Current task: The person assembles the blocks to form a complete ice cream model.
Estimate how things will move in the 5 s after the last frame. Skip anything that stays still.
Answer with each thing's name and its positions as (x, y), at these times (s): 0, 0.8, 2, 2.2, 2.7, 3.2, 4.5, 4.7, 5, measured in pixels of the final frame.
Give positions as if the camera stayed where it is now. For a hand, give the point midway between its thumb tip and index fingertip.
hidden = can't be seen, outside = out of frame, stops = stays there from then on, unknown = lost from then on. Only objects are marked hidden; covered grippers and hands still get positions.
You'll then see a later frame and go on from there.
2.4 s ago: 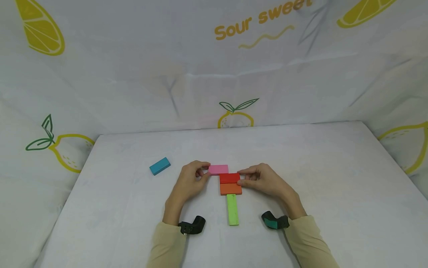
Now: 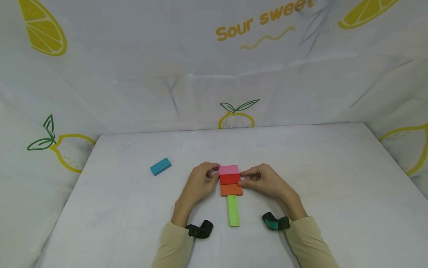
left hand: (225, 172) (225, 171) (212, 171) (209, 171) (196, 168) (182, 167) (160, 171) stops

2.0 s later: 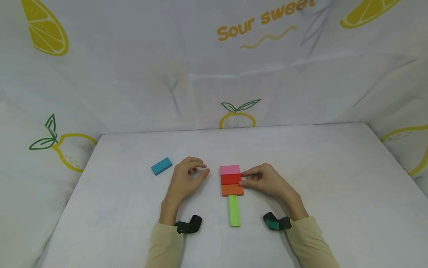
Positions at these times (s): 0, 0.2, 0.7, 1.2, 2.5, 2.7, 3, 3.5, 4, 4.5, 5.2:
blue rectangular block: (162, 166) (162, 166) (162, 166) (162, 166) (162, 165) (162, 165) (164, 165) (169, 163) (185, 161) (201, 162) (207, 162)
left hand: (213, 171) (210, 171) (196, 168) (183, 167) (161, 171) (161, 171) (163, 171) (169, 168) (185, 166) (202, 166) (208, 166)

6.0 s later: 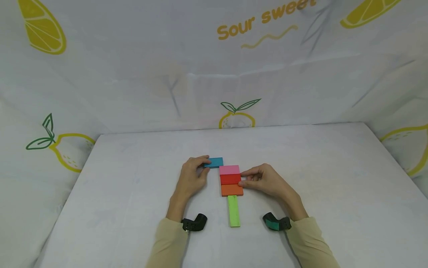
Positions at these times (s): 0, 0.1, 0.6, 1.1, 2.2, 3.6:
blue rectangular block: (213, 162) (214, 162) (214, 163) (216, 162) (223, 161) hidden

